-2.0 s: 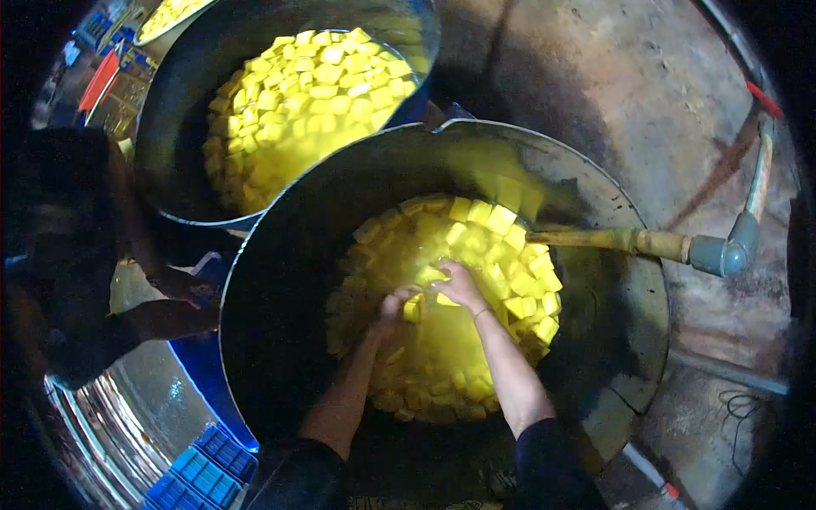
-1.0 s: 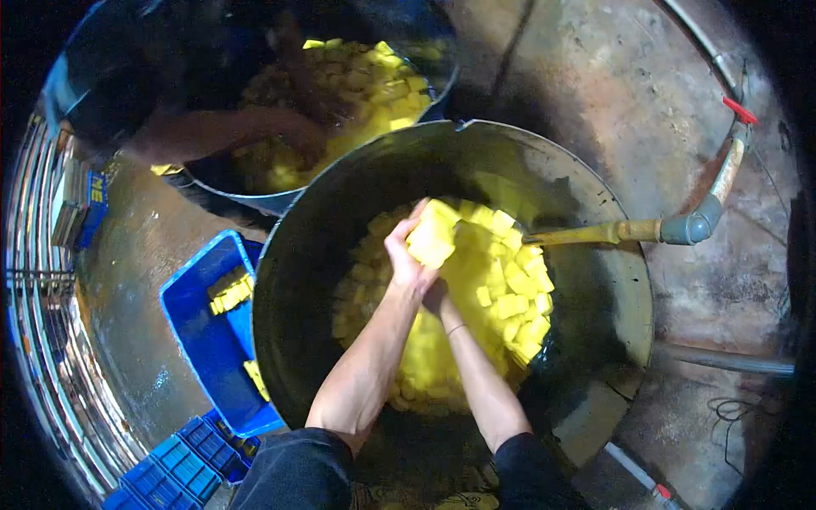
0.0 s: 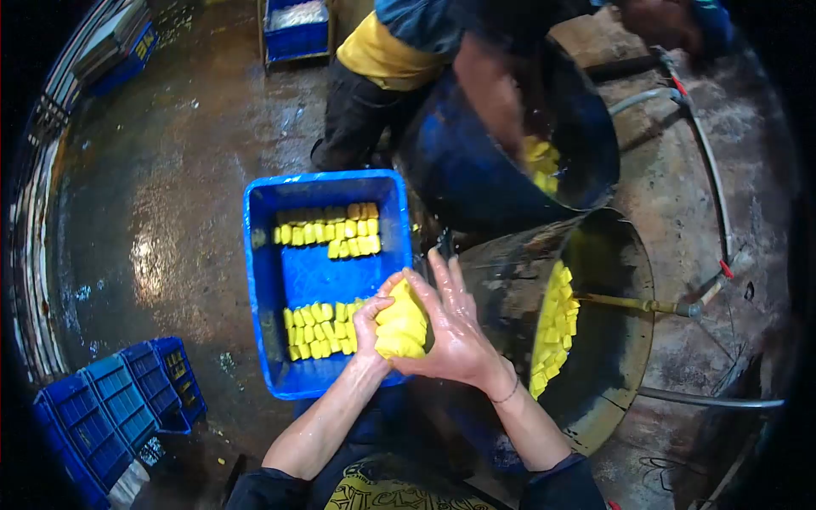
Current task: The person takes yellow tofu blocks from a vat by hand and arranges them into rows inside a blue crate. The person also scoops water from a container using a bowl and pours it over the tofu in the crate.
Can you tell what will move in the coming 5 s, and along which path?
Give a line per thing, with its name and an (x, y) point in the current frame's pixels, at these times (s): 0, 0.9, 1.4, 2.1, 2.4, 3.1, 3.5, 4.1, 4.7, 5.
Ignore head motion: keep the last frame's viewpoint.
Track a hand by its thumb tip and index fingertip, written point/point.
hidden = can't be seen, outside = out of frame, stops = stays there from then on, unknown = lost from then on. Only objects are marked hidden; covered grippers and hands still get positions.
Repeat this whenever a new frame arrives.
stack of yellow tofu blocks: (400, 321) (363, 294) hidden hidden hidden hidden hidden hidden hidden hidden
stack of yellow tofu blocks: hidden hidden hidden hidden hidden (551, 301) (562, 303) (648, 246) (433, 336) (330, 319)
left hand: (385, 293)/(401, 272) (339, 275)/(331, 282) (607, 337)/(613, 332) (513, 317)/(505, 311) (509, 311)/(504, 299) (544, 285)/(547, 288) (552, 293)/(558, 294) (646, 232)/(654, 224) (416, 308)/(433, 298) (286, 293)/(320, 293)
right hand: (400, 358)/(412, 277) (362, 289)/(370, 281) (557, 349)/(558, 342) (533, 323)/(530, 313) (530, 288)/(532, 292) (557, 309)/(557, 304) (571, 302)/(579, 290) (510, 344)/(510, 334) (434, 369)/(462, 312) (320, 321)/(320, 307)

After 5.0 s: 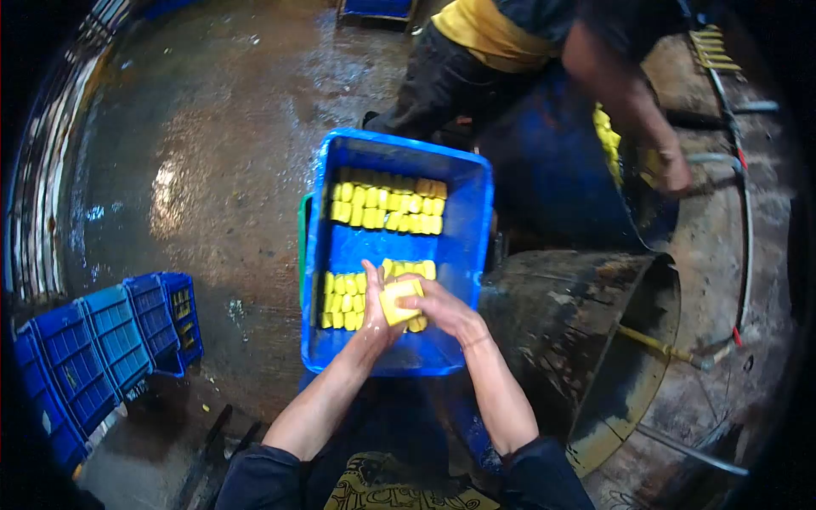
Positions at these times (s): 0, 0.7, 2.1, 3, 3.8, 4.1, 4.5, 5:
stack of yellow tofu blocks: hidden hidden hidden (588, 332) (685, 292) (563, 311) (411, 291) (356, 300)
left hand: (360, 263)/(387, 268) (377, 288)/(376, 285) (543, 321)/(541, 311) (584, 319)/(588, 323) (687, 279)/(696, 268) (555, 299)/(565, 284) (378, 252)/(412, 261) (336, 288)/(338, 288)
right hand: (400, 303)/(394, 285) (415, 274)/(411, 260) (586, 303)/(589, 292) (598, 328)/(605, 323) (567, 340)/(564, 324) (614, 397)/(622, 373) (406, 293)/(403, 276) (348, 238)/(370, 229)

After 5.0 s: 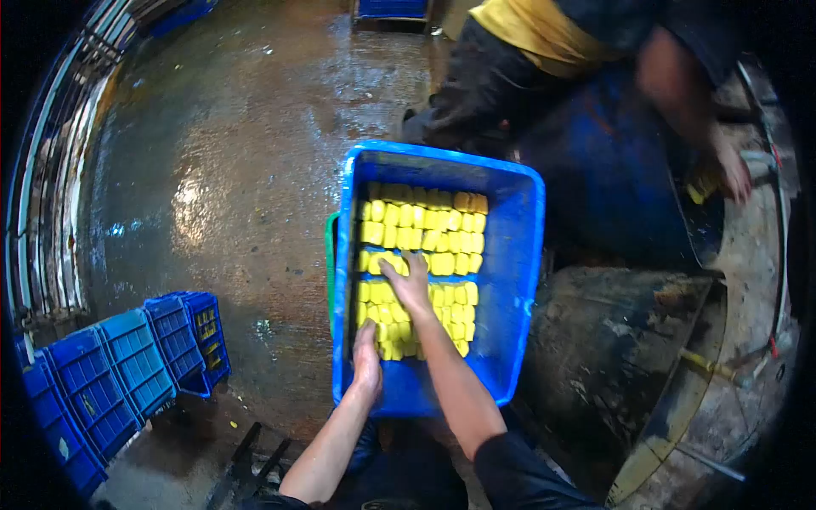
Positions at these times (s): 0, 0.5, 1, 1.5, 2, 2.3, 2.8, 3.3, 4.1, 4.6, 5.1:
metal bowl: hidden hidden hidden hidden (587, 434) (577, 419) (571, 453) (523, 488) (457, 333) (528, 377) (572, 490)
left hand: (370, 324)/(372, 321) (642, 508)/(657, 498) (649, 464)/(659, 452) (646, 458)/(652, 446) (634, 442)/(642, 427) (637, 432)/(639, 415) (642, 452)/(649, 438) (610, 496)/(623, 485) (414, 284)/(399, 255) (418, 288)/(407, 260) (466, 407)/(457, 390)
right hand: (381, 266)/(406, 252) outside outside outside (580, 447)/(576, 446) (569, 430)/(562, 425) (556, 466)/(555, 462) (513, 507)/(516, 496) (479, 367)/(490, 339) (509, 405)/(561, 401) (554, 492)/(571, 497)

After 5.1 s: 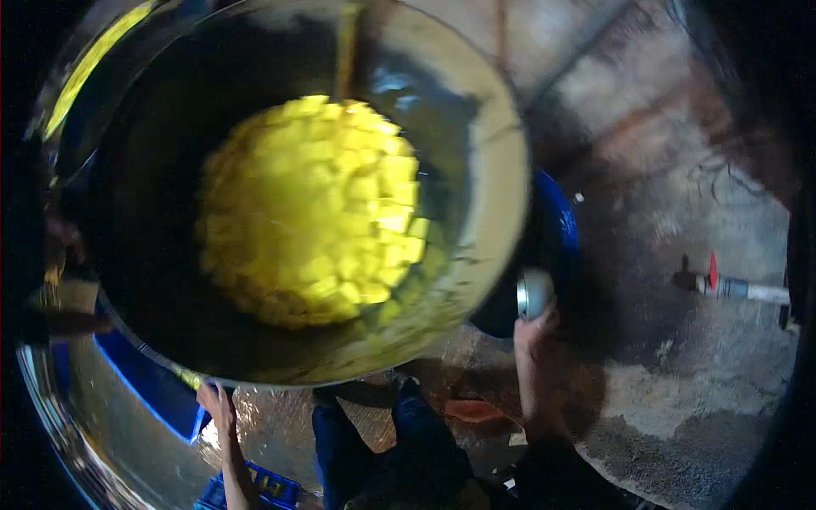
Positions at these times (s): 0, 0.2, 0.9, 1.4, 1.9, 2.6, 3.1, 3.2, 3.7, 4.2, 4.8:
metal bowl: (534, 296) (516, 282) (445, 369) (182, 389) (163, 350) (312, 410) hidden hidden hidden hidden hidden
left hand: (221, 381)/(207, 375) (222, 390)/(203, 383) (226, 375)/(206, 370) (170, 364)/(161, 361) (172, 345)/(161, 340) (172, 345)/(158, 340) (174, 167)/(179, 137) (240, 185)/(252, 174) (288, 251)/(288, 249) (277, 238)/(278, 234) (276, 165)/(285, 155)
right hand: (526, 316)/(556, 298) (512, 303)/(537, 287) (472, 397)/(465, 385) (218, 410)/(217, 408) (179, 353)/(174, 319) (331, 434)/(378, 412) (278, 163)/(287, 137) (297, 206)/(296, 196) (326, 228)/(319, 218) (287, 131)/(299, 123) (299, 139)/(303, 133)

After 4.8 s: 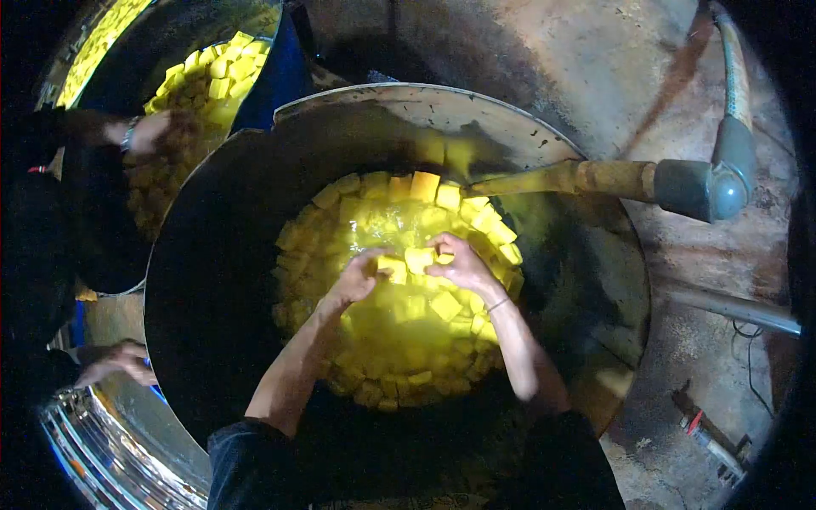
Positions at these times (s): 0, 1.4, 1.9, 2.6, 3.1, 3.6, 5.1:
stack of yellow tofu blocks: (395, 266) (141, 476) (226, 474) (277, 409) hidden hidden hidden
left hand: (385, 271)/(393, 255) (131, 454)/(120, 424) (210, 446)/(221, 425) (272, 389)/(278, 385) (371, 373)/(371, 351) (367, 343)/(368, 332) (364, 265)/(376, 251)
right hand: (427, 271)/(427, 254) (267, 487)/(247, 457) (234, 488)/(211, 459) (258, 427)/(260, 409) (415, 358)/(417, 346) (414, 345)/(409, 333) (382, 279)/(382, 264)

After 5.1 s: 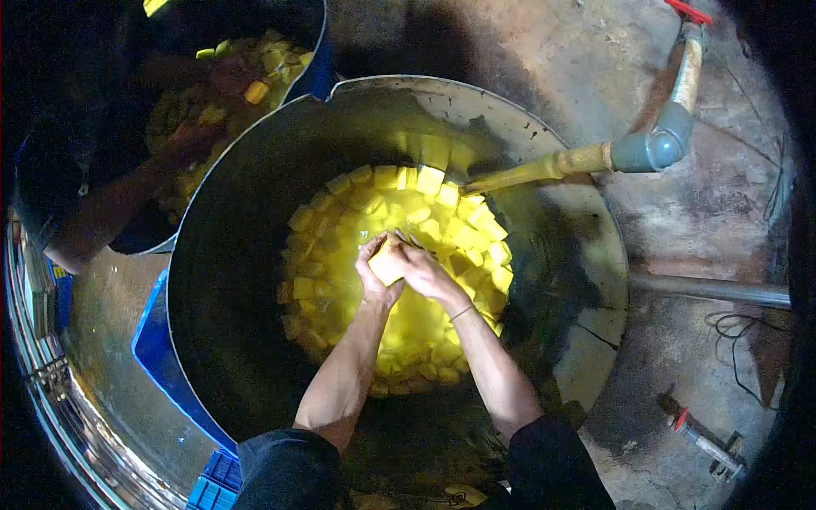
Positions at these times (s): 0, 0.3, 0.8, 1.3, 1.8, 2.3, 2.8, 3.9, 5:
stack of yellow tofu blocks: (386, 261) (363, 212) (117, 387) (224, 453) (252, 407) hidden hidden hidden hidden
stack of yellow tofu blocks: hidden hidden hidden hidden hidden hidden hidden (366, 293) (371, 237)
left hand: (371, 243)/(383, 232) (338, 189)/(357, 164) (93, 391)/(81, 334) (206, 426)/(210, 410) (239, 402)/(248, 401) (195, 417)/(192, 404) (382, 343)/(381, 336) (365, 319)/(365, 303) (348, 225)/(368, 207)
right hand: (389, 252)/(388, 242) (405, 304)/(415, 294) (286, 459)/(266, 428) (222, 471)/(197, 429) (249, 417)/(255, 406) (211, 488)/(200, 469) (422, 323)/(420, 311) (417, 236)/(425, 222) (394, 270)/(403, 252)

